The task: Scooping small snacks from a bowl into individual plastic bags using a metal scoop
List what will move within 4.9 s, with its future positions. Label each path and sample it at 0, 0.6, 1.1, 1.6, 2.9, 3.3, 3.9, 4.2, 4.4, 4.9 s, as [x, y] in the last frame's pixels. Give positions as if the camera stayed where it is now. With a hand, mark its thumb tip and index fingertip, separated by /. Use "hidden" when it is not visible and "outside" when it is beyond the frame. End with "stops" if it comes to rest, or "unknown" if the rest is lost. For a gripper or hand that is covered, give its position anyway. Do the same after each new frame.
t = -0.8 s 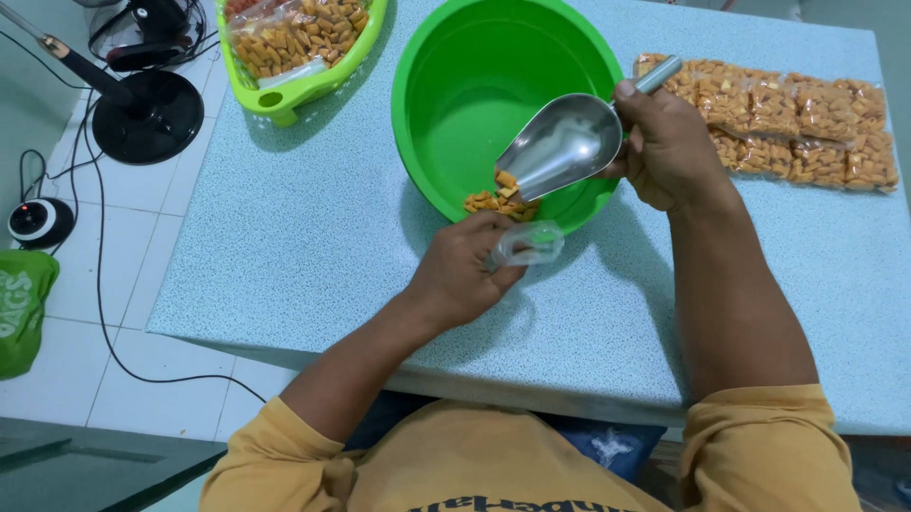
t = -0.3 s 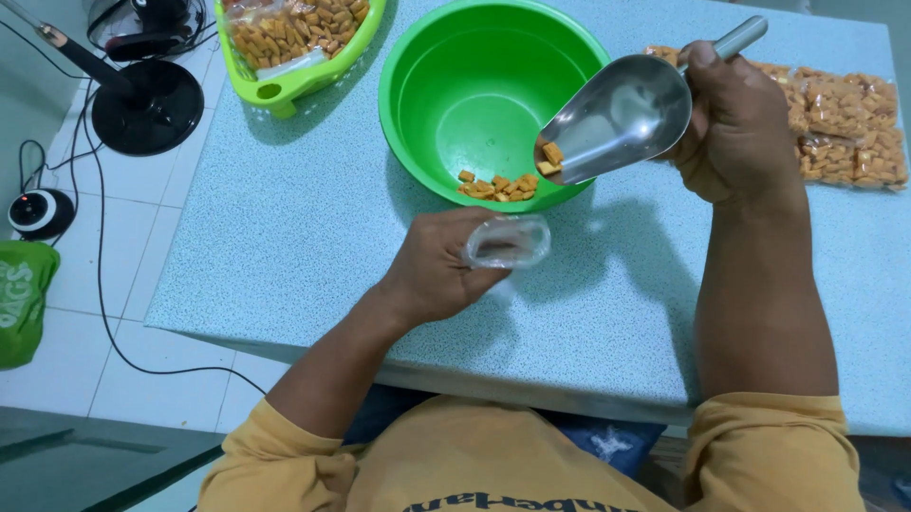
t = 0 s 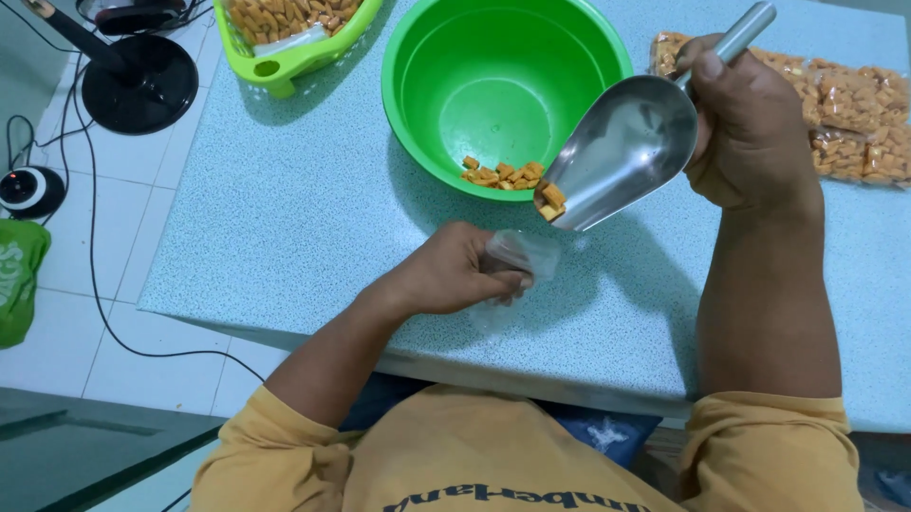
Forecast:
metal scoop: [635, 139] [597, 188] [637, 151] [602, 116] [586, 142] [583, 140] [556, 167] stops
small clear plastic bag: [518, 262] [519, 265] [518, 251] [496, 218] [562, 283] [560, 275] [559, 292] [559, 290] [558, 289] [554, 282]
green plastic bowl: [505, 91] [505, 91] [505, 91] [505, 91] [552, 116] [544, 110] [561, 129] [556, 129] stops
left hand: [526, 286]/[527, 287] [530, 284]/[539, 265] [531, 268]/[533, 260] [506, 223]/[508, 203] [542, 282]/[554, 257] [548, 277]/[553, 250] [543, 291]/[551, 269] [540, 290]/[550, 267] stops
right hand: [703, 62]/[683, 62] [640, 129]/[637, 118] [723, 85]/[710, 60] [679, 51]/[663, 56] [628, 89]/[627, 92] [629, 84]/[627, 88] [590, 112]/[591, 113] [595, 108]/[593, 104] stops

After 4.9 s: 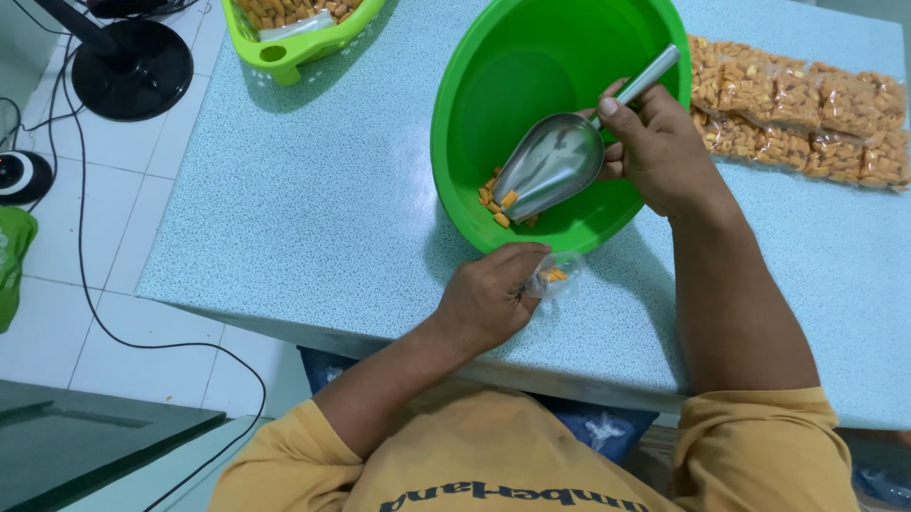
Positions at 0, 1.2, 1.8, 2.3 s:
metal scoop: [562, 155] [588, 150] [623, 145] [649, 145]
small clear plastic bag: [557, 276] [570, 278] [559, 262] [543, 244]
left hand: [542, 277]/[549, 257] [551, 282]/[561, 256] [549, 273]/[558, 244] [538, 256]/[549, 240]
right hand: [603, 102]/[602, 99] [630, 98]/[631, 96] [683, 93]/[678, 91] [714, 85]/[702, 80]

